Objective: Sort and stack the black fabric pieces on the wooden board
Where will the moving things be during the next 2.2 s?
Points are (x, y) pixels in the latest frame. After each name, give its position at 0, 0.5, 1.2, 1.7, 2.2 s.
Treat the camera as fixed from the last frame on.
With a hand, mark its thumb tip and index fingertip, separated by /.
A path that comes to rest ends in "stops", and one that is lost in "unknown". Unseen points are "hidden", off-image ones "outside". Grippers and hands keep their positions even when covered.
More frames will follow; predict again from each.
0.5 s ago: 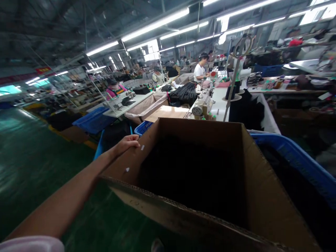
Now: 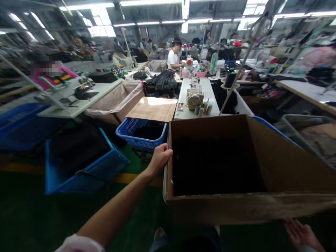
large open cardboard box with black fabric: (231, 170) (215, 165) (206, 162) (205, 152) (205, 152)
left hand: (171, 152)/(165, 154) (173, 150)/(166, 154) (167, 149)/(175, 141) (164, 140)/(170, 145) (163, 143)/(169, 146)

